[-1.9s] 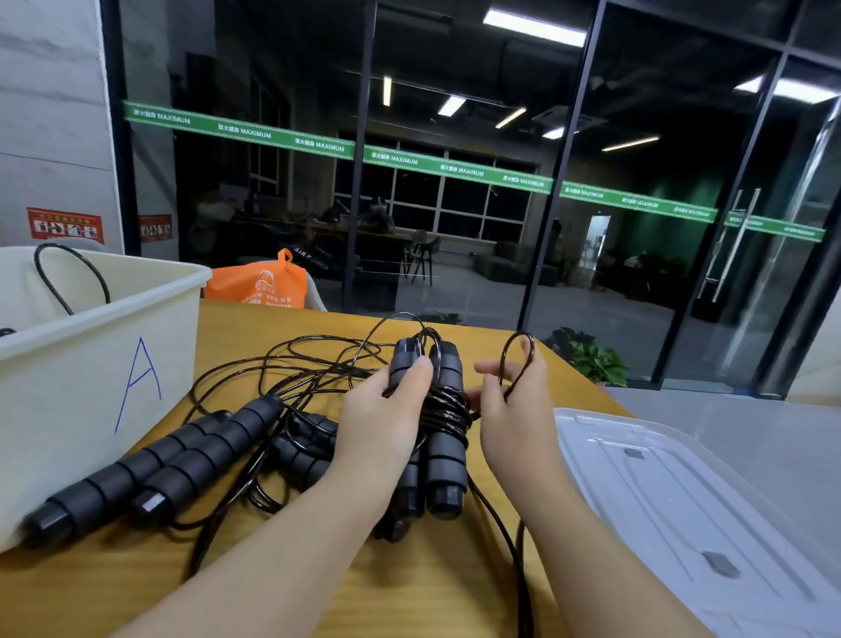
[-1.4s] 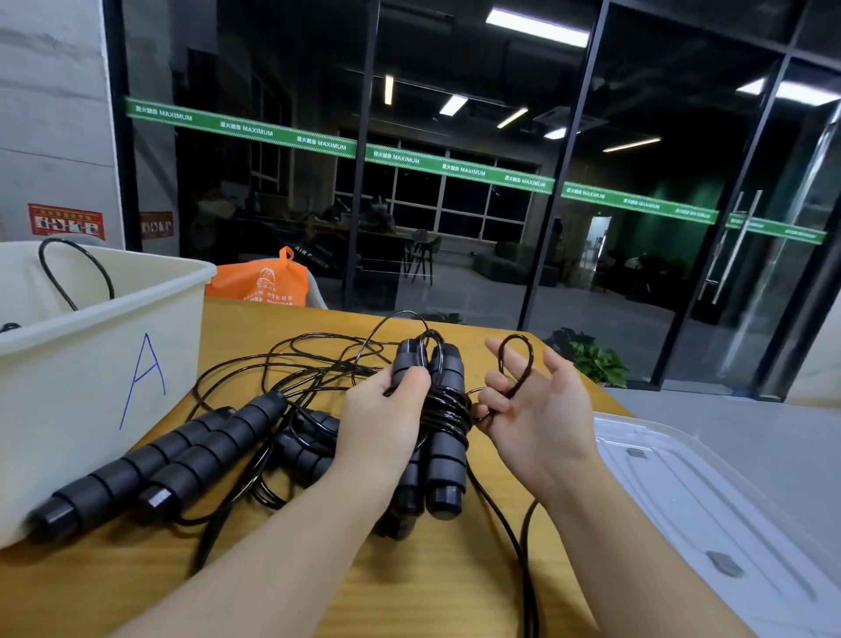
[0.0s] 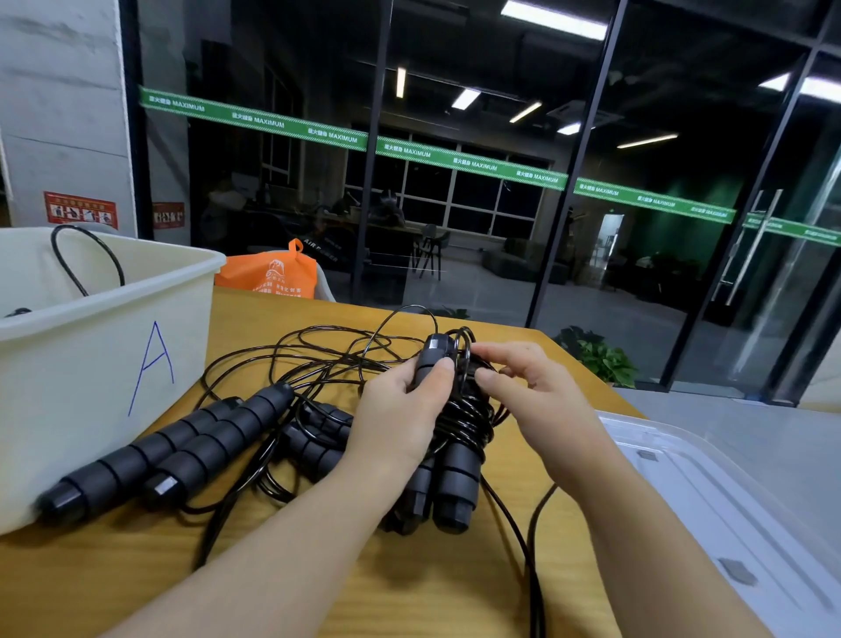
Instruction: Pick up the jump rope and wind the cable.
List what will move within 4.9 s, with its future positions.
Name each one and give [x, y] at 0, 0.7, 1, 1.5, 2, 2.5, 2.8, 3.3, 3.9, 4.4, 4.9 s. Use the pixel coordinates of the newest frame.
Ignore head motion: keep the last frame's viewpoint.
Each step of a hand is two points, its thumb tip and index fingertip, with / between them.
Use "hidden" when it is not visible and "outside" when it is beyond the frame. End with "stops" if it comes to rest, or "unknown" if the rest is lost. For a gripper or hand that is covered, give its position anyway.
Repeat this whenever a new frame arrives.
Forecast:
black jump rope with foam handles: [449, 424] [436, 410] [431, 408] [431, 420] [410, 375] [418, 371] [437, 366] [472, 362] [465, 358] [472, 356] [458, 373]
left hand: [448, 355]/[468, 367] [427, 348]/[432, 383] [422, 347]/[440, 379] [428, 351]/[439, 378] [379, 331]/[392, 359] [378, 335]/[411, 335] [398, 328]/[407, 309] [470, 351]/[471, 370] [432, 340]/[432, 386] [418, 335]/[427, 334] [406, 368]/[435, 328]
right hand: [470, 365]/[461, 343] [475, 364]/[465, 355] [463, 373]/[462, 366] [447, 371]/[448, 362] [430, 353]/[394, 375] [395, 384]/[434, 310] [430, 371]/[451, 313] [456, 367]/[476, 313] [446, 380]/[494, 314] [454, 375]/[500, 323] [455, 385]/[458, 362]

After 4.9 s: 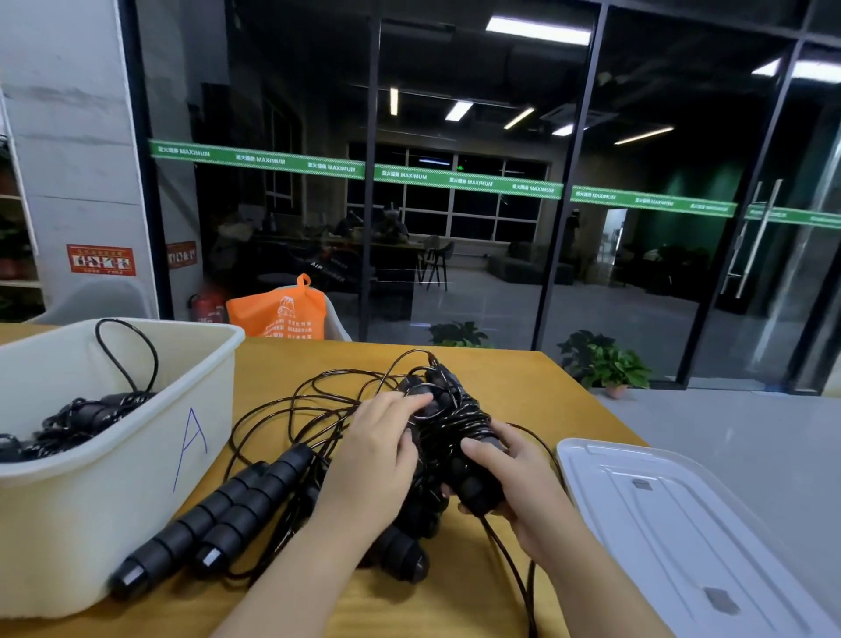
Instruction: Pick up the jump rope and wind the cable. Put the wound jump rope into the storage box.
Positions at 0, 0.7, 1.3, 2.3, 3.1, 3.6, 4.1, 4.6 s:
black jump rope with foam handles: [455, 430] [369, 360] [180, 303] [134, 333] [115, 348] [123, 352] [126, 347] [148, 351]
left hand: [408, 428]/[432, 391] [379, 341]/[375, 340] [203, 359]/[207, 301] [85, 327]/[122, 312] [96, 334]/[128, 313] [126, 369]/[159, 332] [130, 383]/[156, 328] [176, 365]/[219, 338]
right hand: [452, 444]/[456, 417] [411, 368]/[417, 352] [239, 287]/[247, 297] [140, 323]/[183, 330] [161, 333]/[171, 347] [174, 360]/[183, 355] [168, 328]/[157, 362] [226, 381]/[206, 351]

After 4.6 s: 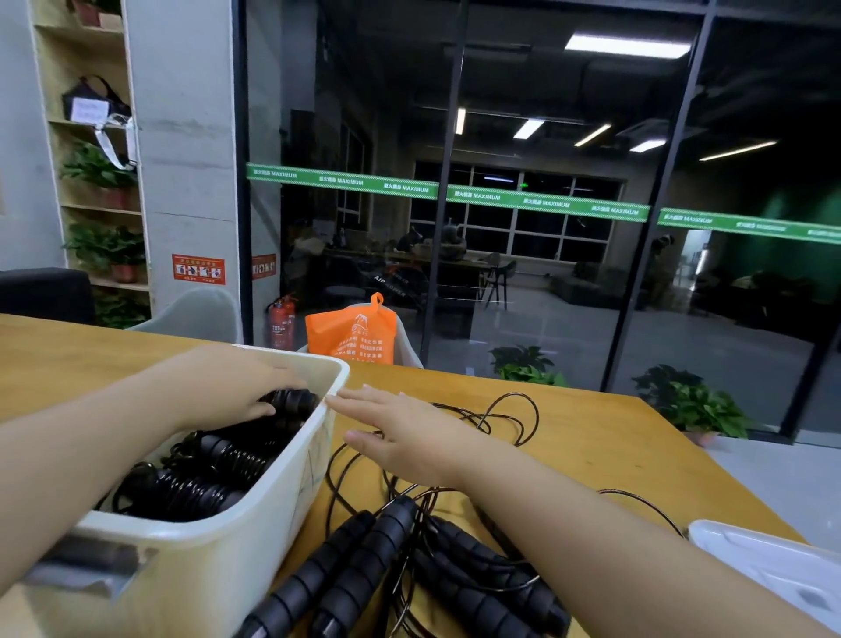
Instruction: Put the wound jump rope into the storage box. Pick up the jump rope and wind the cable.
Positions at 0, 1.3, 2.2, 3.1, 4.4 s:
black jump rope with foam handles: [289, 405] [291, 454] stops
black jump rope with foam handles: [344, 572] [375, 540] [419, 429] [384, 335] [453, 305]
left hand: [293, 405]/[331, 377] [418, 515]/[403, 487] [462, 364]/[470, 354] [457, 259]/[474, 256] [532, 255]/[519, 240]
right hand: [346, 430]/[324, 394] [507, 537]/[503, 517] [584, 501]/[560, 486] [562, 404]/[557, 436] [363, 468]/[379, 422]

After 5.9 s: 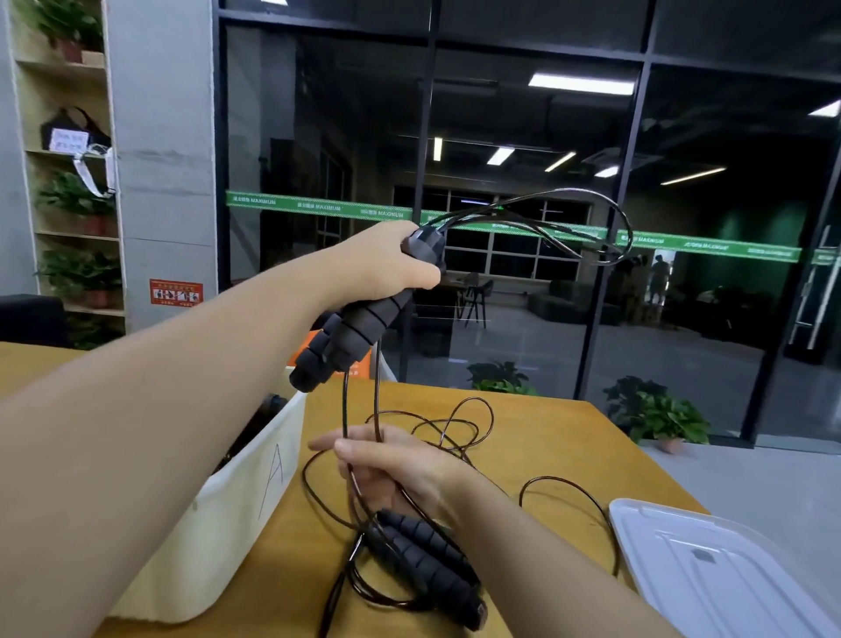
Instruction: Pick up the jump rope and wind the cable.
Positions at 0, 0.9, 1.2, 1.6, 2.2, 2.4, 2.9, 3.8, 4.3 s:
black jump rope with foam handles: [368, 316] [335, 319] [351, 347] [369, 450] [402, 474] [410, 496] [415, 518] [419, 490] [474, 462]
left hand: [437, 277]/[427, 268] [400, 279]/[390, 267] [405, 295]/[394, 285] [401, 387]/[394, 378] [403, 404]/[400, 395] [407, 426]/[412, 405] [413, 461]/[414, 442] [405, 438]/[395, 412] [408, 440]/[426, 428]
right hand: [325, 445]/[313, 448] [492, 272]/[471, 299] [480, 291]/[476, 275] [495, 451]/[492, 415] [411, 459]/[393, 458] [425, 511]/[412, 478] [432, 505]/[410, 481] [400, 560]/[422, 476] [470, 505]/[486, 477]

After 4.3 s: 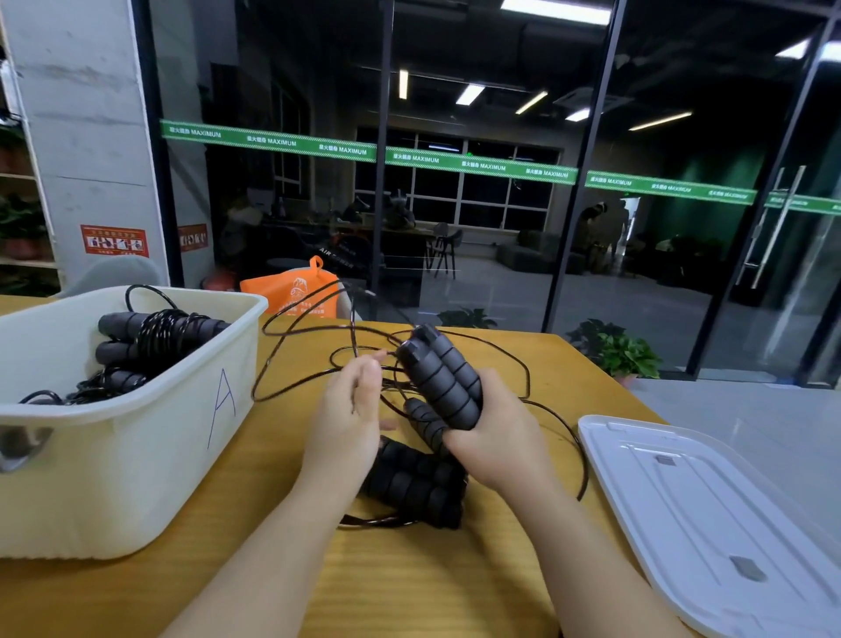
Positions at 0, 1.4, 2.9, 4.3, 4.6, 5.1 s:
black jump rope with foam handles: [444, 379] [473, 369] [450, 488] [465, 387] [468, 401] [460, 414]
left hand: [371, 355]/[392, 344] [435, 399]/[443, 332] [413, 403]/[404, 409] [439, 417]/[421, 453] [454, 421]/[453, 451] [469, 439]/[481, 414]
right hand: [441, 421]/[457, 393] [445, 389]/[433, 385] [476, 495]/[455, 435] [461, 444]/[453, 428] [473, 449]/[438, 445] unknown

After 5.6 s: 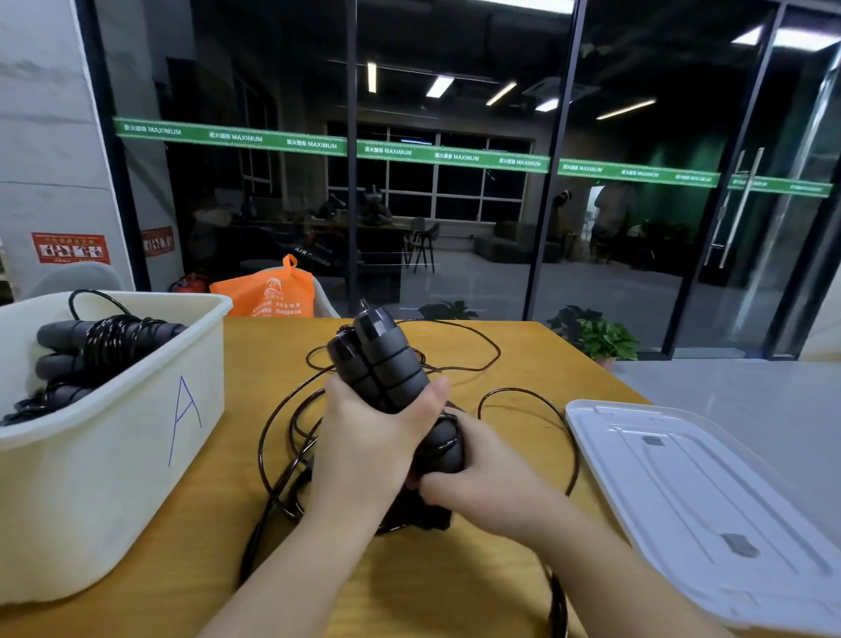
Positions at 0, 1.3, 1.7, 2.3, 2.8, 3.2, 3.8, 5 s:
black jump rope with foam handles: [398, 391] [422, 383] [421, 376] [435, 406] [404, 404] [403, 401] [452, 375] [417, 390]
left hand: [444, 383]/[390, 369] [436, 379]/[429, 366] [468, 395]/[409, 378] [426, 412]/[434, 379] [440, 382]/[405, 376] [449, 397]/[393, 377] [434, 380]/[409, 361] [462, 401]/[408, 363]
right hand: [420, 486]/[403, 448] [472, 441]/[427, 383] [444, 466]/[434, 423] [464, 462]/[386, 458] [460, 452]/[413, 427] [410, 479]/[400, 419] [479, 459]/[413, 426] [420, 447]/[426, 402]

